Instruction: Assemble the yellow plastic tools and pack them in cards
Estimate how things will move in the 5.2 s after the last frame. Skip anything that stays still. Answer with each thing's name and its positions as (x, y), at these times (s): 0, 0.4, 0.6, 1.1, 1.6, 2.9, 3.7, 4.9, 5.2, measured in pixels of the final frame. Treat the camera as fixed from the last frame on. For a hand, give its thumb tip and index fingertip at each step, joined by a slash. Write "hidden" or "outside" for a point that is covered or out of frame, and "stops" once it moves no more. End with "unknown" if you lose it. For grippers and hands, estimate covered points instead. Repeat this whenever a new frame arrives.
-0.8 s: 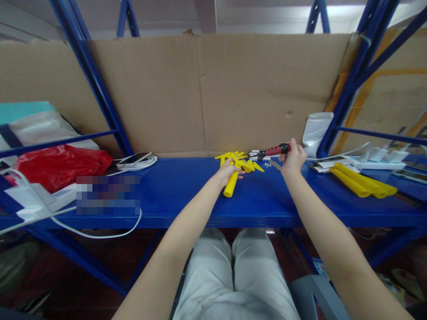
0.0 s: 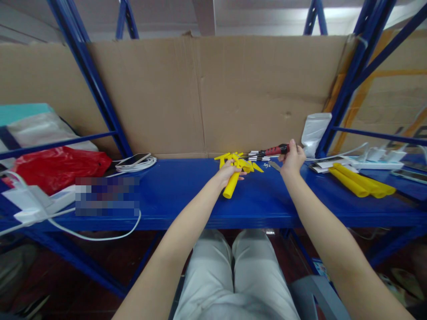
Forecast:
red and black screwdriver: (272, 151) (267, 149) (265, 148) (263, 149) (260, 148) stops
left hand: (242, 170)/(239, 158) (241, 169)/(236, 157) (240, 169)/(234, 157) (238, 168)/(230, 156) (238, 166)/(228, 156) (232, 167)/(226, 155) stops
right hand: (293, 135)/(288, 146) (285, 136)/(286, 140) (283, 138)/(285, 138) (278, 138)/(280, 139) (277, 136)/(277, 143) (273, 138)/(276, 146) (275, 136)/(275, 145) (274, 137)/(274, 144) (276, 136)/(277, 146)

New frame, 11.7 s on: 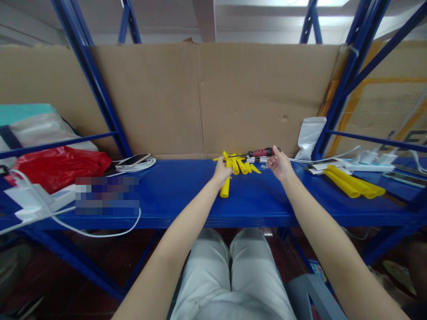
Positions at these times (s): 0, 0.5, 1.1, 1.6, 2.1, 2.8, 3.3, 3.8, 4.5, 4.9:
red and black screwdriver: (260, 153) (260, 153) (259, 153) (259, 152) (264, 156) (246, 167) (241, 174) stops
yellow plastic tool with tube handle: (227, 178) (227, 178) (226, 178) (226, 178) (226, 178) (225, 178) (226, 179) (225, 179) (225, 180) (226, 188)
left hand: (232, 171)/(228, 157) (233, 172)/(229, 158) (232, 171)/(228, 157) (231, 172)/(228, 158) (232, 170)/(229, 154) (228, 170)/(229, 157) (228, 171)/(229, 158) (225, 171)/(226, 160) (224, 167)/(225, 161) (234, 172)/(239, 173)
right hand: (270, 141)/(277, 154) (272, 143)/(277, 153) (270, 141)/(269, 149) (269, 141)/(269, 148) (276, 143)/(281, 155) (253, 160)/(259, 163) (248, 173)/(250, 174) (252, 170)/(251, 174) stops

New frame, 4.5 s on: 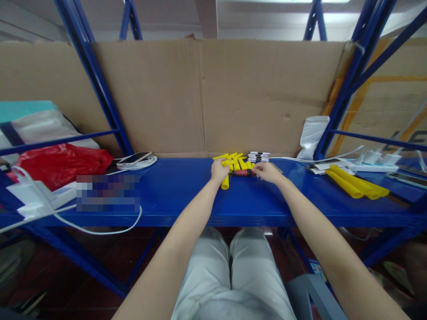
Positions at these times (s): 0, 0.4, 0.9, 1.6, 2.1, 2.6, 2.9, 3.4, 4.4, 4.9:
black and white packaging card: hidden hidden hidden hidden hidden hidden hidden (248, 147) (241, 162) (241, 165)
left hand: (225, 166)/(226, 160) (236, 171)/(241, 172) (236, 173)/(240, 175) (238, 171)/(243, 171) (242, 171)/(247, 172) (241, 171)/(247, 173) (241, 171)/(246, 173) (238, 164)/(239, 152) (239, 160)/(236, 163) (242, 164)/(240, 165)
right hand: (252, 169)/(254, 174) (251, 169)/(254, 174) (256, 167)/(255, 171) (268, 157)/(266, 152) (260, 159)/(258, 150) (260, 156)/(258, 157) (261, 155)/(259, 154) (252, 146)/(250, 146) (248, 163)/(241, 162) (248, 166)/(244, 165)

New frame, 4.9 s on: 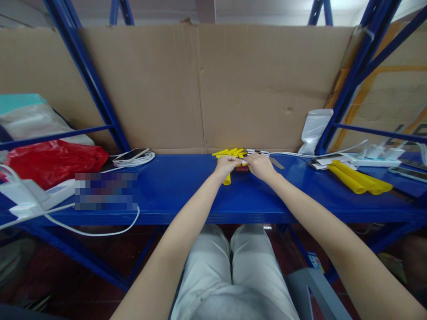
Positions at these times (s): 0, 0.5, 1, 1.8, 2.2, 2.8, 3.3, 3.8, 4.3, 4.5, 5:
yellow plastic tool with tube handle: (228, 179) (228, 179) (228, 179) (228, 179) (228, 179) (228, 179) (228, 179) (224, 175) (219, 161) (211, 151) (212, 150)
black and white packaging card: (242, 161) (241, 160) (239, 159) (240, 150) (239, 149) (240, 148) (240, 146) (245, 148) (245, 148) (243, 148) (236, 149)
right hand: (249, 161)/(244, 161) (248, 159)/(239, 151) (245, 162)/(235, 151) (249, 154)/(249, 144) (249, 155)/(248, 150) (250, 151)/(248, 153) (249, 151)/(249, 155) (251, 153)/(251, 158) (251, 153)/(250, 157) (251, 151)/(250, 153) (248, 153)/(246, 153)

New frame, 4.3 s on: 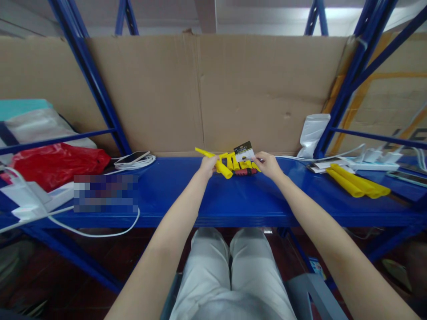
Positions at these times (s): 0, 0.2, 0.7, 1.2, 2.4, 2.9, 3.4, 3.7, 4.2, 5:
yellow plastic tool with tube handle: (218, 164) (210, 155) (212, 154) hidden (244, 171) (248, 173) (253, 175) (251, 178) (241, 172) (329, 169)
black and white packaging card: (244, 152) (242, 151) (236, 153) (232, 156) (236, 154) (236, 156) (236, 158) (235, 164) (230, 165) (318, 160)
left hand: (219, 158)/(217, 155) (208, 147)/(208, 148) (206, 147)/(208, 147) unknown
right hand: (250, 157)/(250, 161) (250, 154)/(249, 156) (247, 157)/(245, 157) (244, 160)/(242, 158) (245, 158)/(246, 157) (244, 157)/(247, 158) (244, 158)/(247, 158) (243, 161)/(245, 162) unknown

